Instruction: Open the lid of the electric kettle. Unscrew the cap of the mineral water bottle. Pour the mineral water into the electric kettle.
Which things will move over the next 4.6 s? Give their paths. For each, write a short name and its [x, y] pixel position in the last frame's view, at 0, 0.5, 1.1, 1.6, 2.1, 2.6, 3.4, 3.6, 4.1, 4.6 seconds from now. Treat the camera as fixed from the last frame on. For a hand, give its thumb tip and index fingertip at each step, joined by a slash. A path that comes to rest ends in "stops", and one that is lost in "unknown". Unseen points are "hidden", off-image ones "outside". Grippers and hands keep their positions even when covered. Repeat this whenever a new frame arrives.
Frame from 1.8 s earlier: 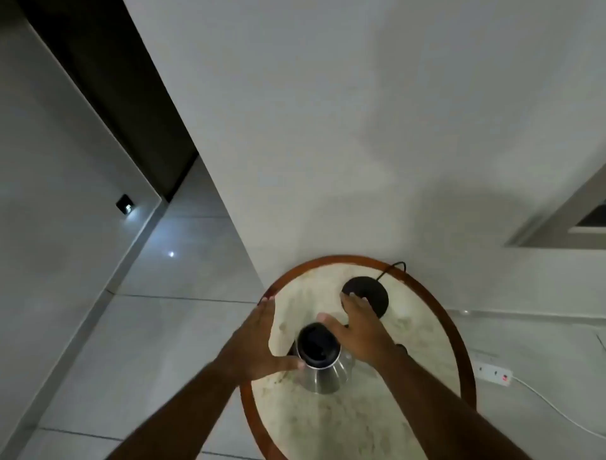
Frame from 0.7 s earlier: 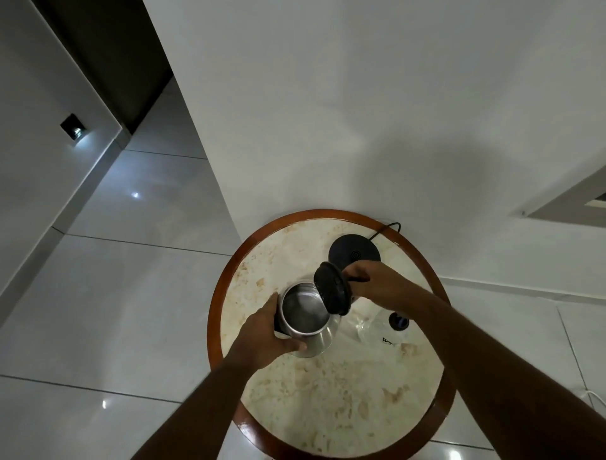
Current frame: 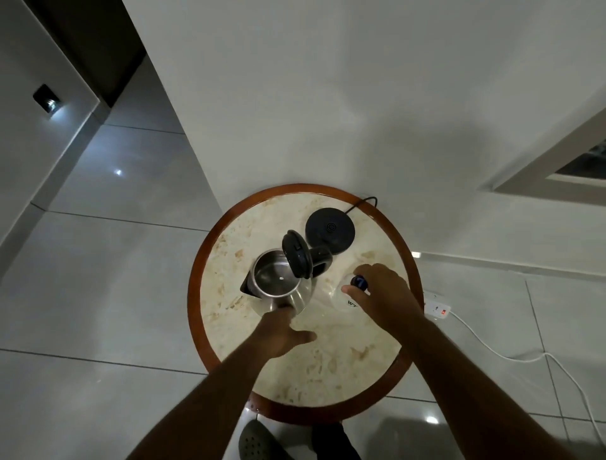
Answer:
clear mineral water bottle: [352, 292] [350, 314] [339, 315] [346, 317] [349, 320] [320, 326] [317, 345] [316, 339] [315, 324] [309, 309]
dark blue bottle cap: [359, 283] [356, 313] [346, 317] [379, 313] [371, 329] stops
left hand: [316, 335]/[296, 312] [351, 326]/[350, 304] [350, 331]/[349, 308] [348, 338]/[349, 301] [368, 333]/[354, 296] [279, 315]/[245, 300] [265, 292]/[260, 259] stops
right hand: [343, 284]/[356, 271] [343, 311]/[349, 294] [354, 346]/[347, 327] [377, 315]/[376, 307] [331, 339]/[348, 301] [304, 345]/[314, 322] [290, 331]/[308, 348] [284, 315]/[301, 343] [287, 294]/[287, 311] [277, 285]/[280, 309]

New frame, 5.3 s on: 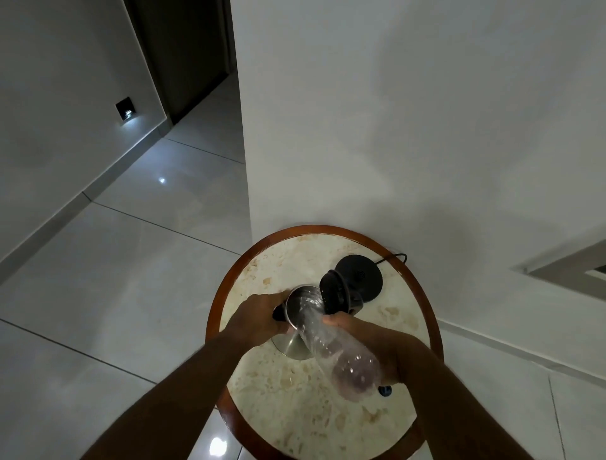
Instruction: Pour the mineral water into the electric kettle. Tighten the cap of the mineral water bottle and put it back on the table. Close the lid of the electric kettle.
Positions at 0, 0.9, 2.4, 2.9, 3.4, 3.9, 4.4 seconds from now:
clear mineral water bottle: [339, 353] [359, 364] [368, 367] [370, 367] [382, 369] [389, 366] [389, 366]
dark blue bottle cap: [384, 390] [385, 388] [381, 366] [383, 365] [393, 369] [398, 364] [398, 364]
left hand: [293, 321]/[291, 294] [379, 379]/[366, 347] [382, 384]/[379, 348] [383, 385]/[378, 350] [400, 386]/[391, 354] [395, 391]/[376, 341] [308, 348]/[278, 341]
right hand: [324, 318]/[318, 333] [383, 397]/[391, 374] [401, 414]/[389, 382] [393, 389]/[380, 357] [387, 379]/[389, 354] [395, 368]/[409, 327] [367, 286]/[371, 276]

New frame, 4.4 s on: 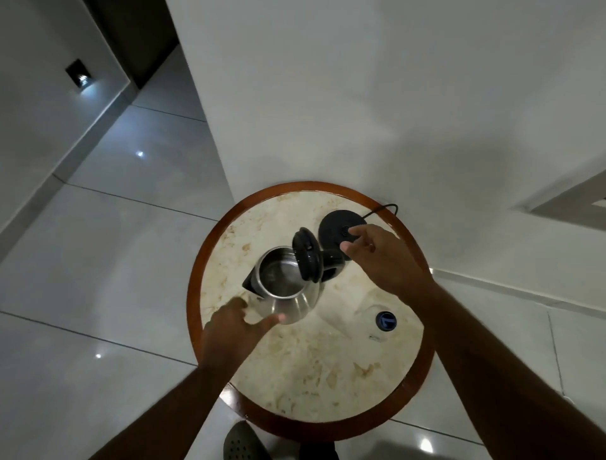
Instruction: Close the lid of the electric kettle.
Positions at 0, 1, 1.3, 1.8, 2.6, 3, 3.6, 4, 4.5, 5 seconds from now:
steel electric kettle with black lid: [286, 283] [282, 283] [291, 284] [354, 208] [360, 215] [360, 216] [358, 218] stops
left hand: [282, 313]/[254, 309] [288, 306]/[274, 256] [297, 296]/[277, 248] [355, 224]/[360, 179] [358, 222]/[362, 183] [361, 222]/[362, 185] [359, 217]/[352, 175] [351, 217]/[338, 182] [344, 218]/[328, 188] [344, 223]/[323, 189]
right hand: [342, 241]/[348, 229] [285, 283]/[308, 249] [318, 268]/[316, 257] [383, 202]/[389, 196] [390, 212]/[397, 203] [392, 226]/[415, 195] [391, 215]/[405, 195] [385, 223]/[409, 195] [382, 228]/[409, 198] [392, 230]/[422, 196]

